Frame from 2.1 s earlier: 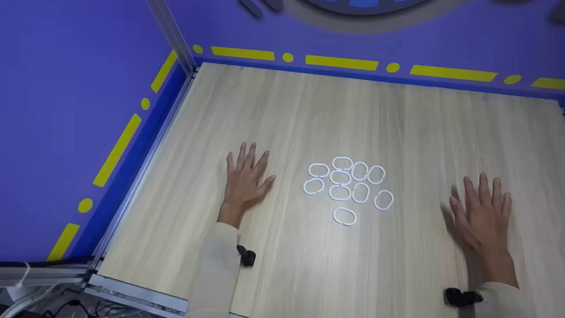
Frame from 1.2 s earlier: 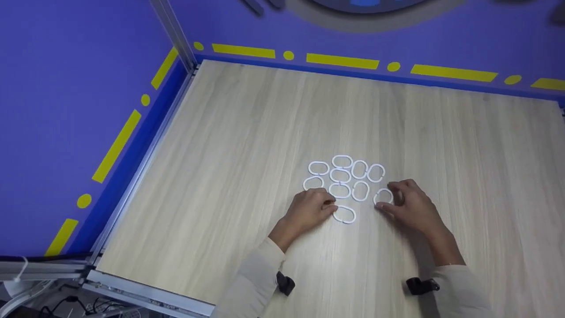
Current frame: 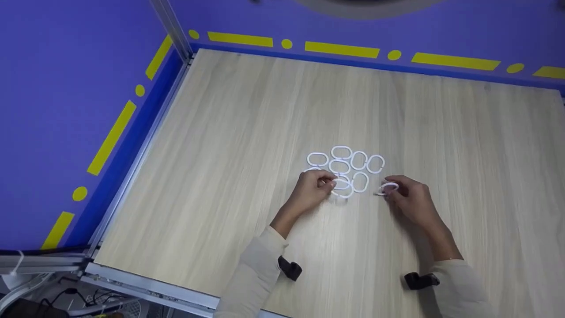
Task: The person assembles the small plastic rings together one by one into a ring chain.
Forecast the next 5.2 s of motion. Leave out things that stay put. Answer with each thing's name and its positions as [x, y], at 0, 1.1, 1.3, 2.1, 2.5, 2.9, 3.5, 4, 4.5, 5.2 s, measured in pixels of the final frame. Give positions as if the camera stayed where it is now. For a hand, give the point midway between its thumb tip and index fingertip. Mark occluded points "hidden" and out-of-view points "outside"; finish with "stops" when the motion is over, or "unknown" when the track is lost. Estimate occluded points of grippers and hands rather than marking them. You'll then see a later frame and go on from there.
white oval plastic ring: [341, 187] [348, 185] [349, 185] [350, 193] [353, 191] [343, 200] [323, 203] stops
white oval plastic ring: [388, 188] [361, 191] [361, 192] [367, 184] [367, 187] [360, 190] [340, 195] stops
left hand: [338, 185] [345, 187] [345, 188] [348, 191] [355, 190] [355, 197] [337, 199] stops
right hand: [388, 190] [367, 190] [366, 191] [372, 187] [369, 189] [366, 196] [370, 188] [363, 187] [366, 186] [359, 183]

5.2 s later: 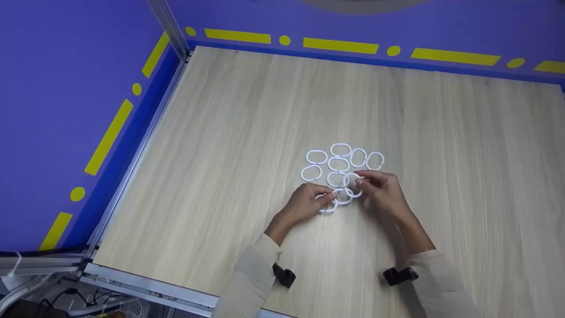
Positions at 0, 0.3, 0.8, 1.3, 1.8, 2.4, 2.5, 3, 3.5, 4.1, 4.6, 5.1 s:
white oval plastic ring: [342, 196] [342, 196] [340, 198] [335, 202] [336, 204] [341, 206] [343, 204] [339, 206] [331, 206] [313, 201] stops
white oval plastic ring: [353, 185] [352, 187] [353, 191] [356, 201] [351, 204] [356, 201] [358, 199] [355, 203] [347, 202] [332, 196] stops
white oval plastic ring: [337, 179] [337, 179] [337, 179] [337, 179] [337, 179] [337, 179] [337, 179] [337, 179] [337, 179] [347, 185] [355, 182] [358, 185]
left hand: [339, 199] [340, 199] [338, 201] [329, 204] [329, 197] [357, 205] [354, 205] [350, 209] [342, 208] [329, 202] stops
right hand: [358, 181] [356, 183] [357, 186] [356, 196] [354, 199] [358, 196] [359, 196] [357, 198] [355, 194] [355, 193] [362, 184] [357, 189]

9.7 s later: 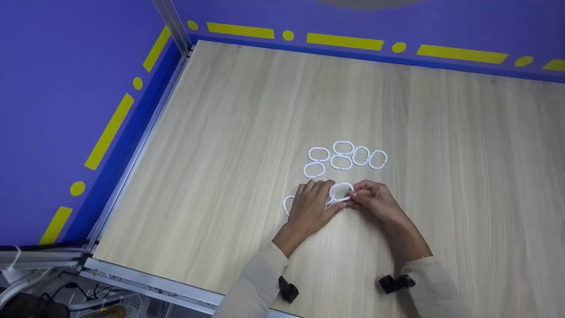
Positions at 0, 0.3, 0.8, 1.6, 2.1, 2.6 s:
white oval plastic ring: [290, 206] [288, 202] [282, 200] stops
white oval plastic ring: [328, 203] [324, 203] [317, 204] stops
white oval plastic ring: [314, 170] [314, 170] [314, 170] [330, 174] [335, 176] [337, 175]
left hand: [342, 196] [338, 201] [330, 205] stops
right hand: [353, 197] [351, 199] [349, 195] [338, 183] [338, 181] [346, 177]

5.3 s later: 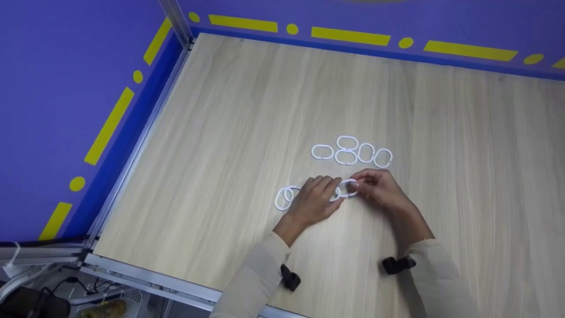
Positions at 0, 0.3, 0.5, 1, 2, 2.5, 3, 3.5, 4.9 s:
white oval plastic ring: [382, 158] [382, 158] [382, 158] [382, 158] [386, 172] [373, 182] [365, 194] [358, 195] [361, 186]
right hand: [353, 186] [354, 186] [354, 186] [372, 171] [387, 171] [376, 178] [370, 191] [364, 195] [366, 189]

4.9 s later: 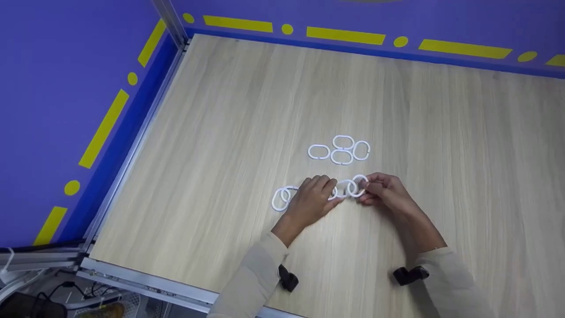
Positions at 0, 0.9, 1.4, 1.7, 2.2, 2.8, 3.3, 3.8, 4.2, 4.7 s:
white oval plastic ring: [361, 150] [361, 150] [361, 150] [361, 150] [361, 150] [363, 150] [378, 160] [377, 168] [371, 167] [361, 171]
left hand: [342, 194] [352, 190] [357, 189] [355, 192] stops
right hand: [363, 189] [366, 186] [368, 187] [368, 188] [381, 174] [362, 153] [376, 164] [382, 167] [376, 165] [366, 170]

